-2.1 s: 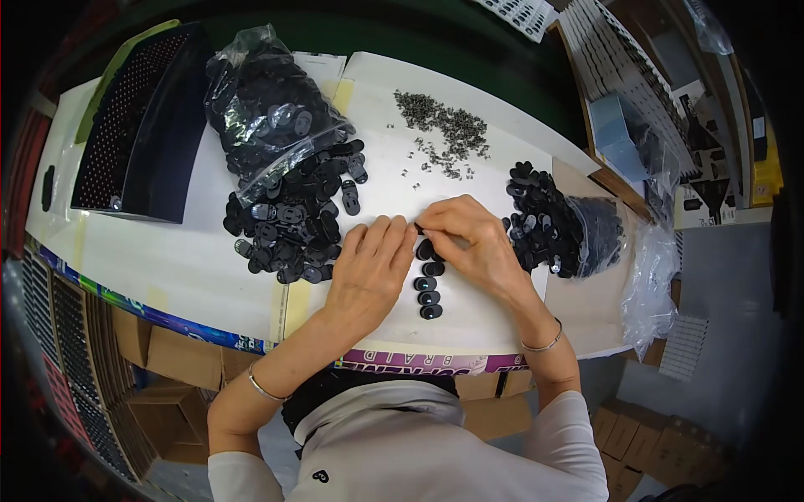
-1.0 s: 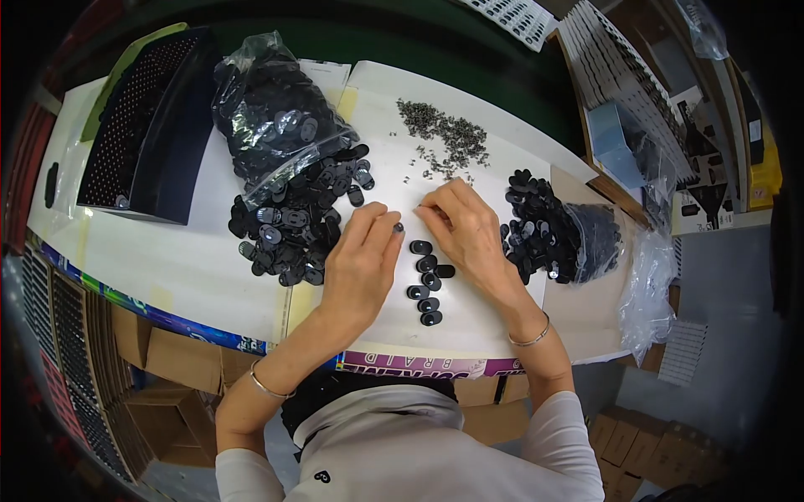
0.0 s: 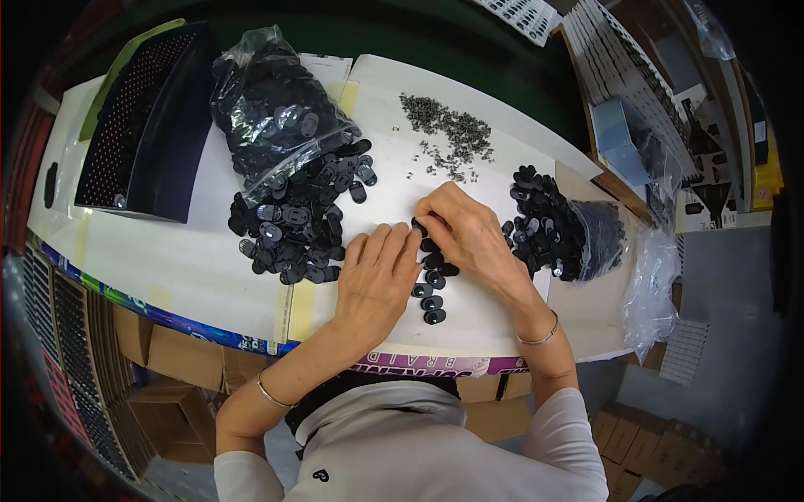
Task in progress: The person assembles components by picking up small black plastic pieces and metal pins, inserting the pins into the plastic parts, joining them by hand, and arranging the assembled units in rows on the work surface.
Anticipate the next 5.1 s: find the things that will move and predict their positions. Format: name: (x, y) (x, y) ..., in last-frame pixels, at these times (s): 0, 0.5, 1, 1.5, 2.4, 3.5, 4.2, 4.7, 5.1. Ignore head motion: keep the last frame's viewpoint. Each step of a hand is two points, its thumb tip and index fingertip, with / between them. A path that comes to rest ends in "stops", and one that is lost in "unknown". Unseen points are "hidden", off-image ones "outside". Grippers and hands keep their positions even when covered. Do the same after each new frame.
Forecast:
black oval plastic base: (417, 225) (419, 225) (419, 223) (421, 225) (425, 227) (429, 246) stops
black oval plastic base: (358, 192) (358, 192) (358, 192) (358, 192) (358, 192) (395, 216) (412, 218) stops
small black plastic cover: hidden hidden (501, 242) (470, 216) (433, 226) hidden hidden hidden hidden
left hand: (413, 268)/(416, 233) (413, 266)/(417, 232) (408, 262)/(420, 227) (418, 240)/(429, 219) (407, 255)/(413, 228) (403, 256)/(401, 221) (410, 263)/(414, 226) unknown
right hand: (425, 218)/(425, 212) (426, 219)/(426, 213) (514, 244)/(507, 233) (484, 228)/(478, 215) (438, 238)/(435, 217) (419, 182)/(413, 173) (426, 202)/(428, 196) (421, 213)/(421, 207) (504, 234)/(496, 220)

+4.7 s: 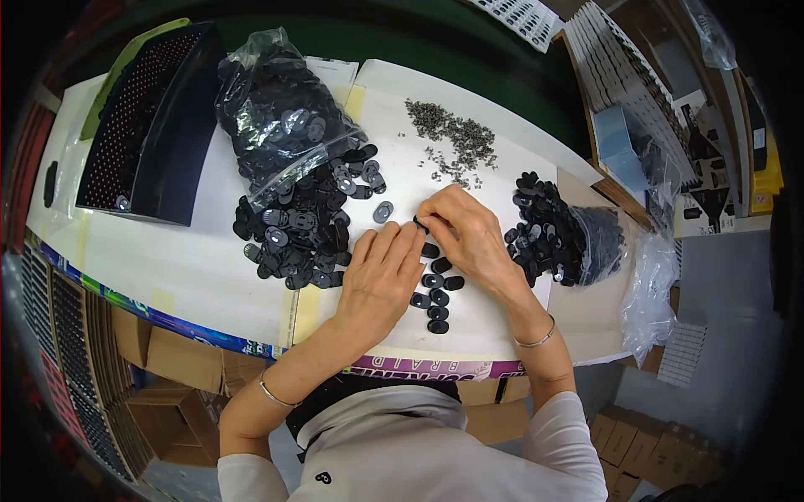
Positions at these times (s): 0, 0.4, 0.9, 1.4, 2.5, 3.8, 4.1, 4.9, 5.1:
black oval plastic base: (420, 225) (423, 225) (427, 225) (432, 224) (435, 235) (443, 246) stops
black oval plastic base: (383, 211) (383, 211) (383, 211) (383, 211) hidden (414, 236) stops
small black plastic cover: hidden hidden (487, 227) (468, 248) hidden hidden hidden hidden hidden
right hand: (427, 219)/(427, 213) (508, 240)/(500, 226) (491, 233)/(485, 214) (478, 257)/(474, 250) (453, 260)/(436, 234) (462, 229)/(464, 225) (440, 229)/(441, 225) (493, 223)/(489, 213) (525, 255)/(524, 244)

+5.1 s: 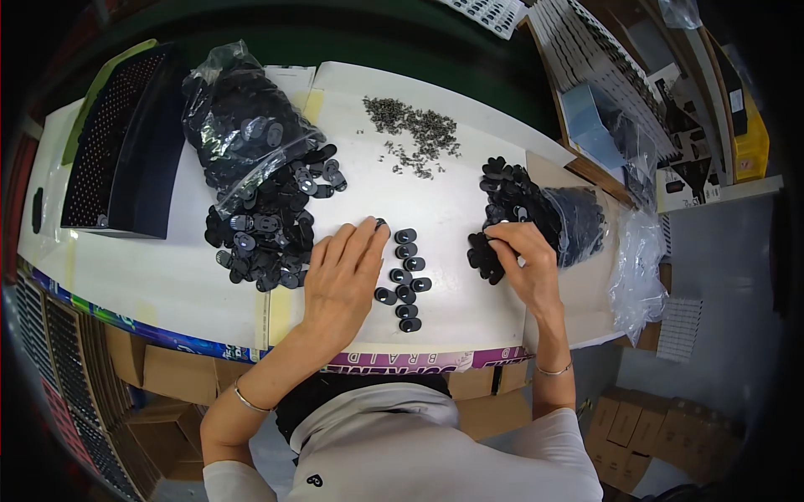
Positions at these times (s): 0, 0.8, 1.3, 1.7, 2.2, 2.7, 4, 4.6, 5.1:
black oval plastic base: (381, 226) (390, 226) (382, 224) (394, 218) (393, 218) (395, 223) (408, 244) stops
black oval plastic base: hidden hidden hidden hidden hidden hidden (383, 223) (390, 218) (400, 220)
small black plastic cover: (489, 236) (447, 217) (439, 207) (416, 209) (401, 215) hidden hidden hidden hidden
tiny metal spring pin: hidden hidden hidden hidden hidden hidden (437, 214) (431, 217) (406, 218)
left hand: (372, 262)/(384, 228) (378, 237)/(386, 214) (367, 255)/(376, 232) (376, 256)/(383, 226) (383, 256)/(386, 223) (369, 244)/(369, 208) (388, 249)/(386, 234) (384, 254)/(391, 228) (388, 256)/(395, 229)
right hand: (496, 240)/(493, 229) (448, 221)/(447, 209) (449, 218)/(449, 203) (424, 219)/(423, 201) (412, 223)/(402, 208) (419, 246)/(400, 223) (448, 217)/(448, 207) (433, 222)/(441, 214) (417, 219)/(416, 214)

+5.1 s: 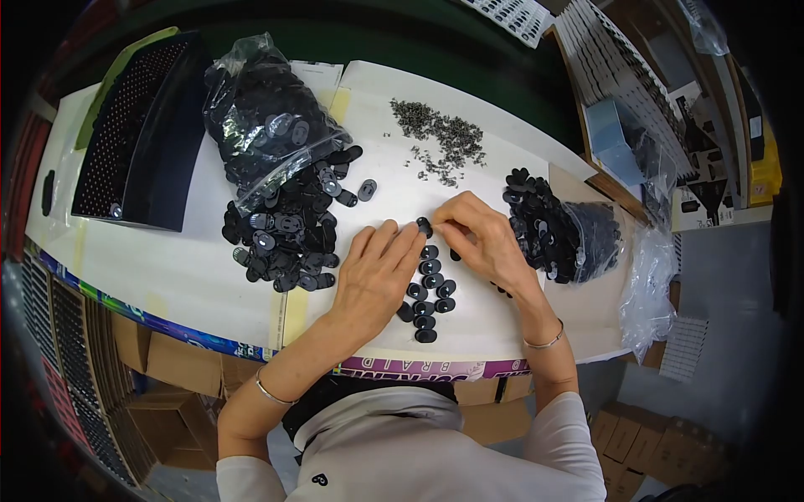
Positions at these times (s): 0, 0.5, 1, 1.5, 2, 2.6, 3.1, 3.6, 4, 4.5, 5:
black oval plastic base: (423, 227) (423, 228) (426, 223) (415, 225) (403, 228) (412, 227) (416, 222) (412, 224) (412, 233) (416, 248) (416, 248)
black oval plastic base: (367, 190) (367, 190) (367, 190) (367, 190) (367, 190) (367, 190) (367, 190) (367, 190) (370, 188) (383, 205) (396, 222)
small black plastic cover: (455, 252) (455, 252) (465, 245) (448, 230) (450, 236) (456, 227) (435, 220) hidden hidden hidden hidden
left hand: (409, 263)/(417, 236) (409, 262)/(418, 234) (409, 245)/(431, 218) (412, 243)/(416, 218) (389, 252)/(395, 227) (396, 257)/(401, 227) (402, 254)/(406, 224) (401, 253)/(405, 225) (378, 223)/(377, 189) (379, 200)/(383, 189) (392, 252)/(395, 226)
right hand: (440, 227)/(440, 223) (451, 223)/(448, 215) (463, 256)/(457, 247) (460, 228)/(452, 210) (451, 237)/(442, 223) (459, 236)/(459, 223) (441, 229)/(440, 212) (429, 236)/(420, 216) (436, 266)/(416, 237) (471, 179)/(469, 170) (458, 215)/(459, 209)

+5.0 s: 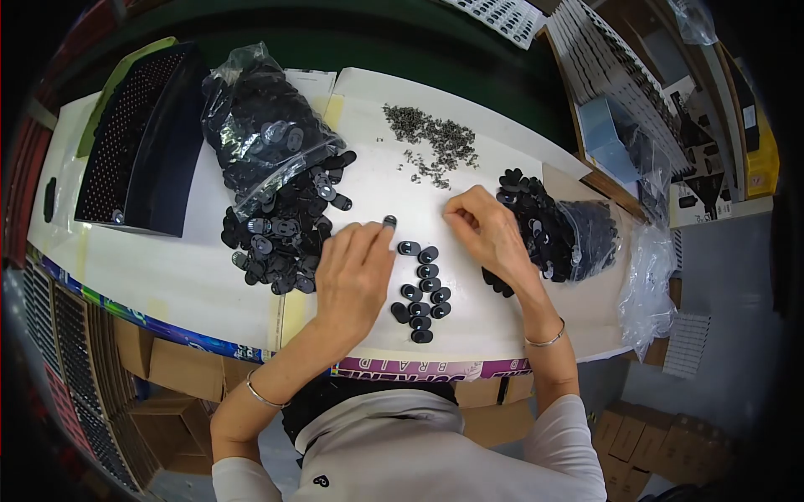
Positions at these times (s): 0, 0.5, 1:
right hand: (451, 216)/(452, 211) (409, 223)/(410, 218) (443, 218)/(434, 209)

